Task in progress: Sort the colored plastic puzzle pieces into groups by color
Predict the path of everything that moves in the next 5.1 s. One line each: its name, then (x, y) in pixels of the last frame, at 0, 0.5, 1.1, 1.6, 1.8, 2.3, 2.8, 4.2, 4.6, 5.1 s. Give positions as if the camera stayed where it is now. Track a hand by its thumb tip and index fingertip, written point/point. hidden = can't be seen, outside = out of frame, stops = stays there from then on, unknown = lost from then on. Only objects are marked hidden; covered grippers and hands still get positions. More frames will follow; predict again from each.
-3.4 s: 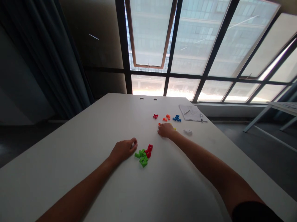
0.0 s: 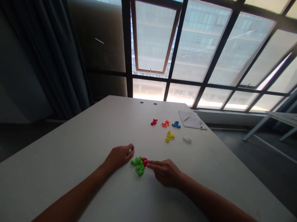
red plastic piece: (145, 162) (145, 161) (152, 149) (150, 132) (151, 126) stops
green plastic piece: hidden hidden hidden hidden hidden hidden hidden (152, 154) (151, 154) (151, 138)
green plastic piece: (140, 171) (140, 171) (140, 171) (140, 171) (140, 171) (140, 171) (140, 171) (149, 164) (148, 161) (148, 161)
right hand: (157, 172)/(146, 166) (154, 171)/(144, 163) (155, 163)/(151, 150) (149, 141)/(150, 133) (147, 133)/(149, 127) (148, 131)/(149, 124) (148, 148)/(146, 144) (154, 175)/(149, 176) (156, 159)/(152, 158) (152, 147)/(151, 140)

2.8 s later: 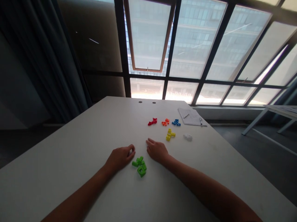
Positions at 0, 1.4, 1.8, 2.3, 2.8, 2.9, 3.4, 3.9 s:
green plastic piece: hidden (153, 154) (152, 153) (151, 137) (150, 130) stops
green plastic piece: (142, 171) (151, 163) (149, 160) (149, 160) (149, 160) (149, 160) (147, 159) (146, 155)
right hand: (148, 147)/(146, 143) (156, 175)/(151, 175) (158, 158)/(153, 157) (153, 146)/(151, 139) (151, 137)/(150, 131) (151, 137)/(148, 131) (152, 170)/(143, 169) (155, 163)/(145, 160)

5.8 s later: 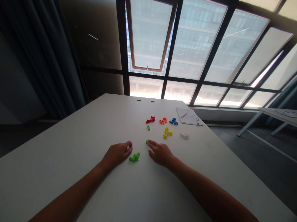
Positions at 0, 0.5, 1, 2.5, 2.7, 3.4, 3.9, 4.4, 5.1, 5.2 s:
green plastic piece: (148, 142) (147, 133) (148, 131) stops
green plastic piece: (137, 156) (137, 156) (137, 156) (145, 137) (146, 136) stops
green plastic piece: (132, 159) (132, 159) (132, 159) (132, 159) (132, 159) (132, 159) (132, 158) (142, 142) (144, 137) (144, 137)
right hand: (149, 152)/(147, 143) (145, 141)/(147, 134) (146, 139)/(147, 130) (149, 143)/(146, 136) (148, 143)/(147, 134) (147, 144)/(143, 137) (138, 165)/(137, 165) (145, 148)/(146, 150) (146, 147)/(144, 144) (146, 147)/(143, 144)

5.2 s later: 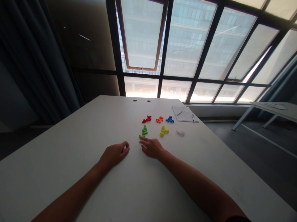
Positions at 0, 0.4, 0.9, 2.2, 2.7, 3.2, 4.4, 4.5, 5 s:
left hand: (128, 149)/(127, 149) (128, 148)/(127, 149) (128, 149)/(127, 150) (132, 175)/(135, 169) (136, 192)/(141, 164) unknown
right hand: (142, 146)/(140, 144) (142, 149)/(138, 148) (145, 155)/(142, 155) (154, 181)/(150, 161) (154, 180)/(151, 161) (154, 181)/(151, 161) (155, 180)/(151, 162) (157, 177)/(151, 164) (195, 137)/(192, 137)

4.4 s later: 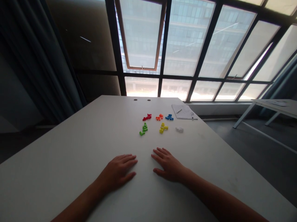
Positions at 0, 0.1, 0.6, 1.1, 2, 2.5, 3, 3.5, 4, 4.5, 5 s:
green plastic piece: (142, 133) (142, 133) (142, 133) (142, 133) (142, 133) (142, 133) (142, 133) (142, 134) (136, 138) (130, 143) (123, 148)
bunch of red plastic pieces: (149, 116) (149, 116) (149, 116) (149, 116) (149, 116) (154, 116) (158, 116) (156, 124) (146, 126) (134, 128) (120, 131)
bunch of orange plastic pieces: (159, 117) (159, 117) (159, 117) (159, 117) (159, 117) (159, 117) (159, 118) (158, 124) (155, 131) (145, 134) (123, 131)
bunch of blue plastic pieces: (169, 117) (169, 117) (169, 117) (169, 117) (169, 117) (168, 117) (162, 116) (161, 123) (160, 127) (148, 130) (141, 129)
bunch of yellow plastic pieces: (163, 128) (163, 128) (163, 128) (163, 128) (163, 128) (163, 128) (163, 128) (163, 132) (160, 139) (151, 144) (129, 147)
left hand: (134, 173)/(138, 162) (131, 165)/(133, 163) (119, 156)/(118, 158) (123, 159)/(119, 163) (139, 126)/(138, 126) unknown
right hand: (155, 172)/(151, 156) (156, 169)/(151, 158) (193, 133)/(190, 134) (186, 136)/(189, 129) (170, 119)/(172, 114) (166, 116)/(168, 114) (160, 117)/(160, 115) (159, 121)/(158, 120) (158, 128)/(158, 124) (144, 130)/(147, 125) (121, 126)/(125, 124)

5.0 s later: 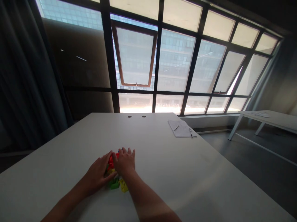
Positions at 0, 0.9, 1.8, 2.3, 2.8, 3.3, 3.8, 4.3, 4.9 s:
green plastic piece: (114, 184) hidden (92, 180) stops
bunch of red plastic pieces: (111, 160) (98, 161) stops
bunch of blue plastic pieces: (137, 155) (120, 153) stops
bunch of yellow plastic pieces: (122, 183) hidden (108, 169) stops
left hand: (115, 172)/(115, 154) (122, 172)/(127, 165) (140, 194)/(139, 199) unknown
right hand: (113, 154)/(118, 149) (149, 160)/(146, 162) (158, 185)/(154, 189) unknown

